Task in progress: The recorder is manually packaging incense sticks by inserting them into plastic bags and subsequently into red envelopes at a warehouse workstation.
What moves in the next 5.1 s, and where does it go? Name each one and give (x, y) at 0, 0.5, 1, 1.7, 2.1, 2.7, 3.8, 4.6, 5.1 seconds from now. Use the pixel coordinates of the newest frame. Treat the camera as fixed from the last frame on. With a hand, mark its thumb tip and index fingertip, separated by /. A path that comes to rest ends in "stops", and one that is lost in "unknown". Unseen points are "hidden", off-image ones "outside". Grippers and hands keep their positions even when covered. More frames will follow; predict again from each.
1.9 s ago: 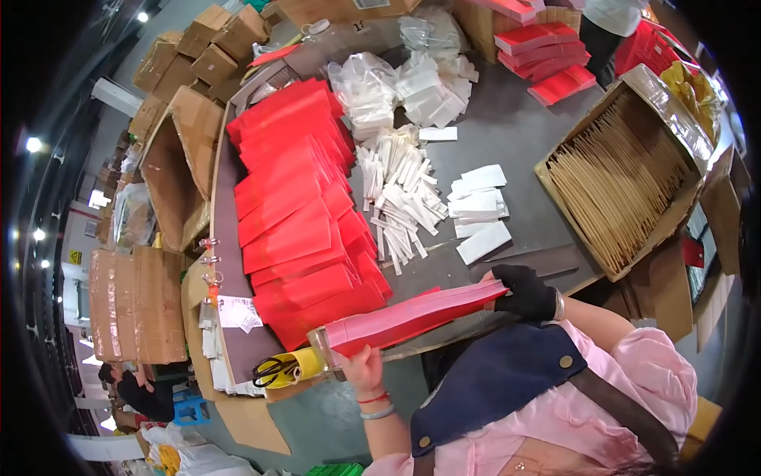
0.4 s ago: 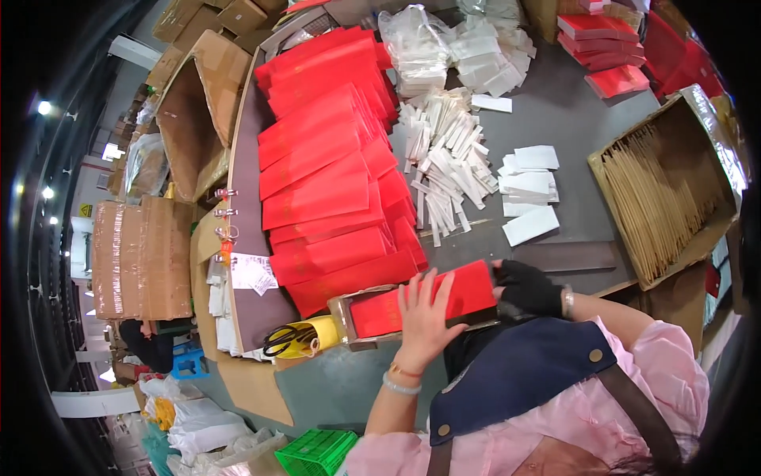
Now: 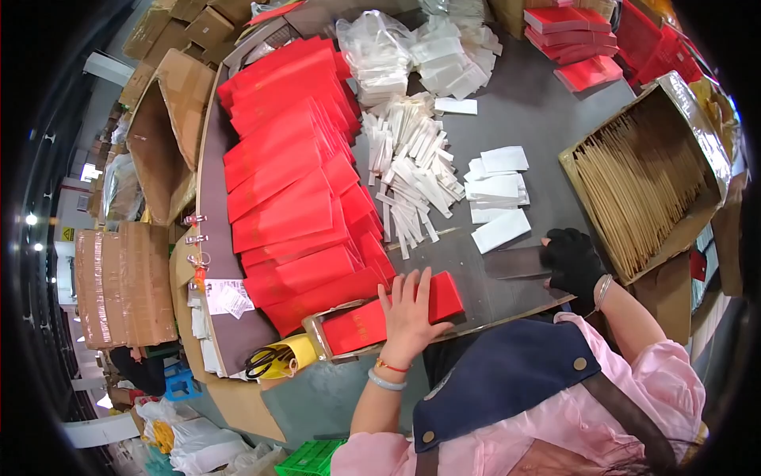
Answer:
stack of red envelopes: (386, 315) (405, 309) stops
long metal guide scoop: (541, 261) (520, 276) (478, 283) (478, 283) (478, 283) (478, 283) (478, 283) (518, 265) (477, 287)
red envelope: (383, 314) (388, 313) (448, 287) (448, 287) (448, 287) (448, 287) (419, 298) (316, 256) (316, 256)
pair of wooden sticks: hidden hidden hidden hidden (654, 151) (563, 206) (495, 271) hidden hidden
folded white packet: (501, 231) (501, 231) (501, 231) (501, 231) (503, 226) (494, 227) (491, 273) hidden hidden
left hand: (447, 318)/(425, 272) (452, 293)/(413, 272) (438, 247)/(412, 222) (410, 222)/(405, 224) (492, 238)/(490, 227) (484, 247)/(478, 229) (467, 305)/(463, 265) (445, 293)/(409, 269) (447, 285)/(416, 257)
right hand: (547, 278)/(547, 247) (530, 291)/(523, 253) (547, 242)/(548, 210) (644, 210)/(646, 201) (652, 200)/(654, 191) (560, 238)/(557, 232) (515, 261)/(518, 257) (524, 282)/(525, 242) (480, 307)/(472, 267)

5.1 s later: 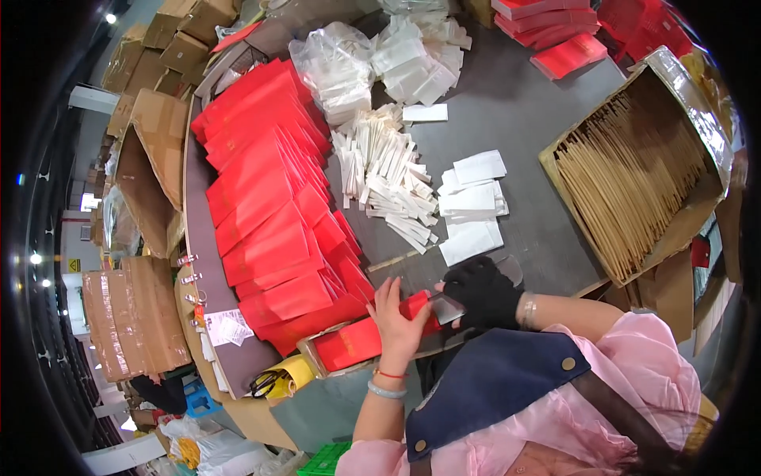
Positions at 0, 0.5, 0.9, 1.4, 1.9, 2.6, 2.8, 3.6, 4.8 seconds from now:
long metal guide scoop: (457, 302) (474, 295) (474, 295) (474, 295) (474, 295) (478, 289) (502, 258) (461, 300) (490, 289)
red envelope: (366, 338) (394, 328) (394, 328) (394, 328) (384, 333) (378, 340) (291, 316) (257, 260) (257, 260)
red envelope: hidden hidden hidden hidden hidden hidden (380, 332) (367, 336) (361, 337)
pair of wooden sticks: hidden hidden hidden (498, 257) (476, 286) hidden hidden hidden hidden
folded white packet: (471, 243) (471, 243) (470, 243) (480, 287) (464, 294) hidden hidden hidden hidden
left hand: (427, 301)/(394, 277) (410, 262)/(409, 258) (444, 261)/(436, 246) (460, 302)/(454, 289) (453, 325)/(443, 290) (440, 329)/(450, 308) (355, 291)/(359, 283) (430, 309)/(395, 286) (458, 254)/(454, 242)
right hand: (461, 322)/(450, 283) (640, 210)/(646, 199) (644, 207)/(648, 201) (564, 252)/(556, 244) (508, 275)/(503, 265) (483, 311)/(472, 277) (501, 288)/(499, 247) (457, 327)/(446, 292) (629, 215)/(624, 211)

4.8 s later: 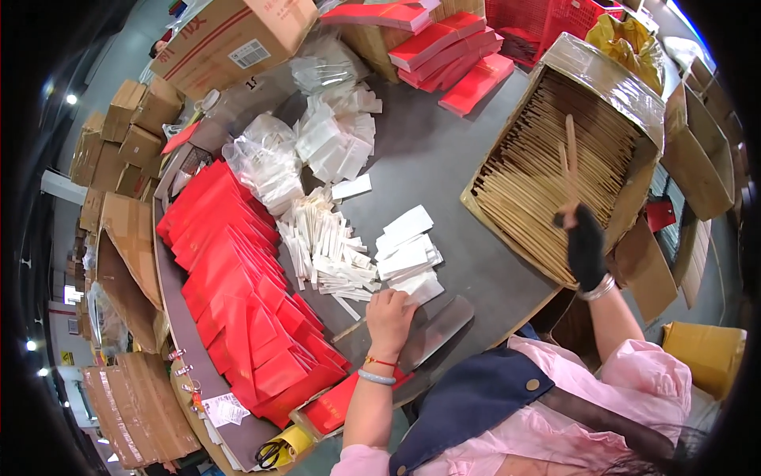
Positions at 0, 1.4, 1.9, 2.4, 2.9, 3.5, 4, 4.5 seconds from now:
long metal guide scoop: (430, 338) (430, 338) (433, 325) (452, 313) (422, 344) (431, 339) stops
red envelope: (344, 397) (362, 392) (324, 390) (242, 356) stops
red envelope: hidden hidden hidden (325, 399) (313, 403) (336, 387) stops
pair of wooden sticks: (570, 173) (439, 327) hidden hidden hidden hidden hidden hidden
folded white packet: (419, 289) (427, 336) hidden hidden hidden hidden hidden hidden
folded white packet: hidden hidden hidden hidden (417, 290) (417, 290) (417, 290) (419, 309)
left hand: (414, 306)/(406, 296) (427, 364)/(408, 337) (370, 374)/(373, 358) (401, 357)/(365, 348) (399, 359)/(365, 347) (339, 322)/(338, 325) (387, 312)/(383, 308) (415, 326)/(407, 321)
right hand: (566, 219)/(561, 218) (453, 322)/(447, 310) (447, 332)/(438, 304) (461, 326)/(448, 294) (432, 364)/(415, 333) (580, 202)/(582, 190) (589, 195)/(593, 182) (499, 265)/(494, 256)

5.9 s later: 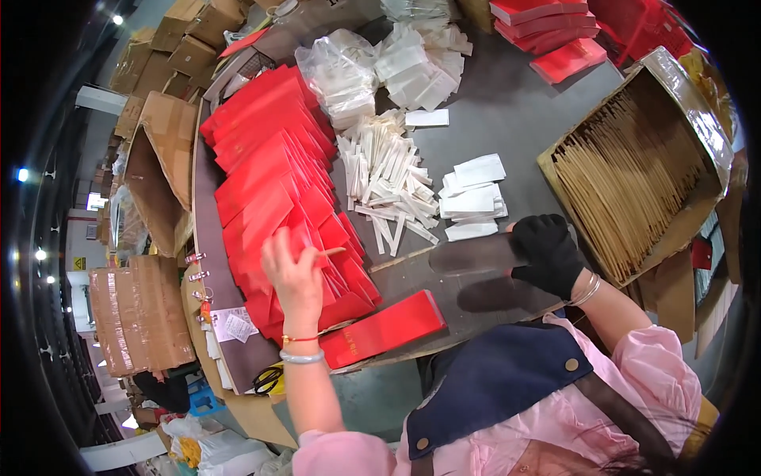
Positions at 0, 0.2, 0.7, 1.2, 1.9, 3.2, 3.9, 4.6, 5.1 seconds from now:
long metal guide scoop: (499, 251) (498, 269) (458, 298) (472, 289) (472, 289) (475, 283) (500, 275) (469, 290) (469, 290)
red envelope: (380, 326) (367, 331) (370, 333) (357, 332) (357, 332) (373, 327) (265, 294) stops
red envelope: hidden hidden hidden hidden hidden hidden (373, 331) (399, 321) (399, 321)
left hand: (323, 270)/(321, 258) (415, 299)/(387, 282) (429, 295)/(403, 276) (422, 234)/(419, 233) (471, 212)/(465, 208) (436, 313)/(441, 294) (439, 305)/(398, 285) (411, 240)/(405, 222) (407, 221)/(408, 214)
right hand: (513, 276)/(515, 234) (509, 286)/(508, 246) (463, 319)/(452, 280) (639, 208)/(645, 198) (630, 210)/(631, 203) (491, 296)/(485, 258) (504, 296)/(502, 256) (511, 262)/(505, 230) (620, 204)/(627, 185)

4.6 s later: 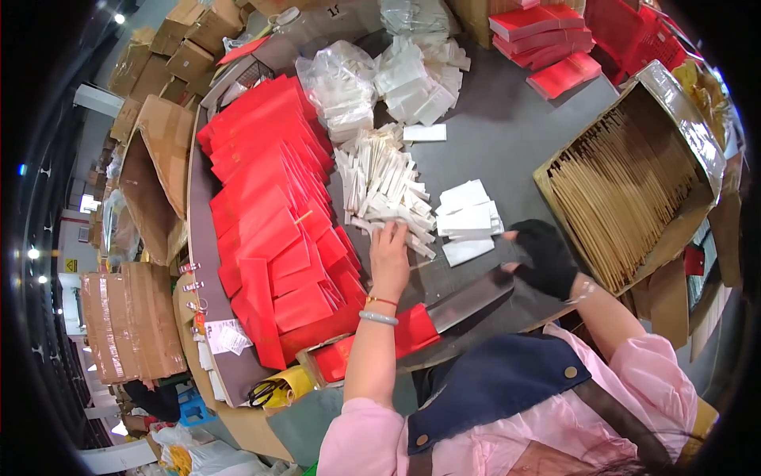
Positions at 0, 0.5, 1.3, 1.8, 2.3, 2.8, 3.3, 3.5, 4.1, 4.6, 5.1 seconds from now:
long metal guide scoop: (461, 305) (461, 305) (461, 305) (461, 305) (461, 305) (477, 291) (500, 274) (500, 282) (462, 304) (476, 299) (476, 299)
red envelope: (398, 331) (398, 331) (398, 331) (398, 331) (382, 340) (385, 334) (277, 250) (277, 250) (277, 250) hidden hidden
red envelope: hidden hidden hidden hidden hidden hidden (401, 326) (370, 337) (374, 337) (392, 340) (392, 340)
pair of wooden sticks: hidden hidden (657, 177) (493, 254) (474, 297) hidden hidden hidden hidden hidden hidden
folded white packet: hidden hidden (471, 210) (476, 293) (465, 300) hidden hidden hidden hidden hidden hidden
thin white sachet: hidden hidden hidden hidden hidden hidden hidden hidden hidden (434, 238) (467, 217)
left hand: (414, 250)/(408, 232) (410, 232)/(411, 224) (461, 211)/(455, 207) (462, 308)/(458, 303) (455, 329)/(442, 298) (453, 321)/(459, 294) (400, 306)/(377, 287) (438, 315)/(401, 293) (435, 294)/(414, 271) (426, 239)/(422, 236) (463, 234)/(456, 220)
right hand: (512, 274)/(508, 242) (619, 218)/(627, 200) (651, 218)/(650, 214) (536, 258)/(532, 252) (515, 286)/(505, 278) (478, 311)/(472, 279) (503, 293)/(503, 254) (503, 302)/(500, 263) (469, 319)/(460, 282) (635, 224)/(639, 217) (644, 217)/(648, 209)

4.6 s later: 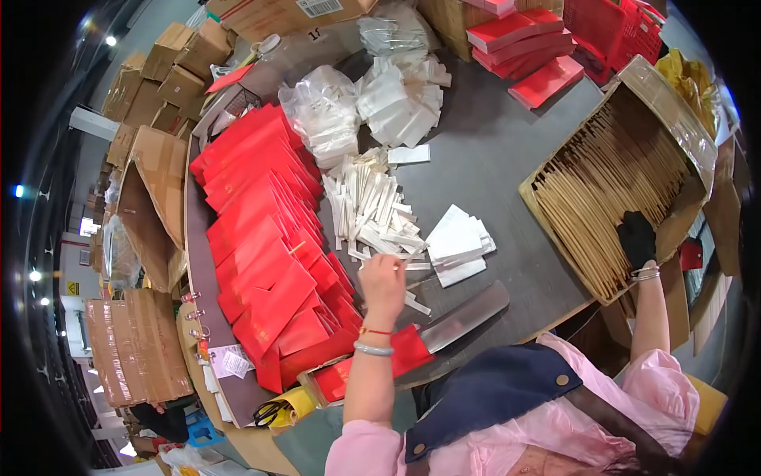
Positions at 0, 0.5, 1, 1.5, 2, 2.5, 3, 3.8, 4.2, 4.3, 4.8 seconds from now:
long metal guide scoop: (457, 324) (457, 324) (457, 324) (457, 324) (460, 319) (482, 296) (450, 327) stops
red envelope: (395, 353) (395, 353) (395, 353) (370, 364) (372, 369) (289, 331) stops
red envelope: hidden hidden hidden hidden hidden (378, 360) (363, 369) (357, 375) (357, 375) (357, 375) (371, 370)
pair of wooden sticks: hidden (626, 170) (490, 251) (464, 316) hidden hidden hidden hidden hidden hidden hidden
pair of wooden sticks: hidden hidden hidden hidden hidden hidden hidden hidden (614, 157) (552, 212) (453, 323)
folded white packet: hidden (453, 235) (461, 303) (451, 325) hidden hidden hidden hidden hidden hidden hidden
folded white packet: hidden hidden hidden hidden hidden hidden hidden (446, 232) (445, 238) (454, 259) (445, 328)
thin white sachet: (414, 267) (445, 242) hidden hidden hidden hidden hidden hidden hidden hidden hidden
left hand: (406, 268)/(402, 266) (443, 260)/(435, 246) (450, 315)/(441, 304) (443, 350)/(428, 324) (441, 345)/(442, 317) (357, 327)/(339, 312) (423, 340)/(387, 320) (437, 256)/(427, 250) (446, 259)/(432, 254) (453, 279)/(439, 274) (442, 352)/(423, 324)
right hand: (620, 224)/(623, 216) (627, 217)/(631, 208) (519, 266)/(515, 262) (501, 301)/(487, 295) (457, 340)/(450, 316) (486, 316)/(483, 279) (456, 355)/(444, 319) (615, 221)/(617, 210) (623, 213)/(625, 206) (595, 231)/(593, 224) (484, 315)/(477, 307)

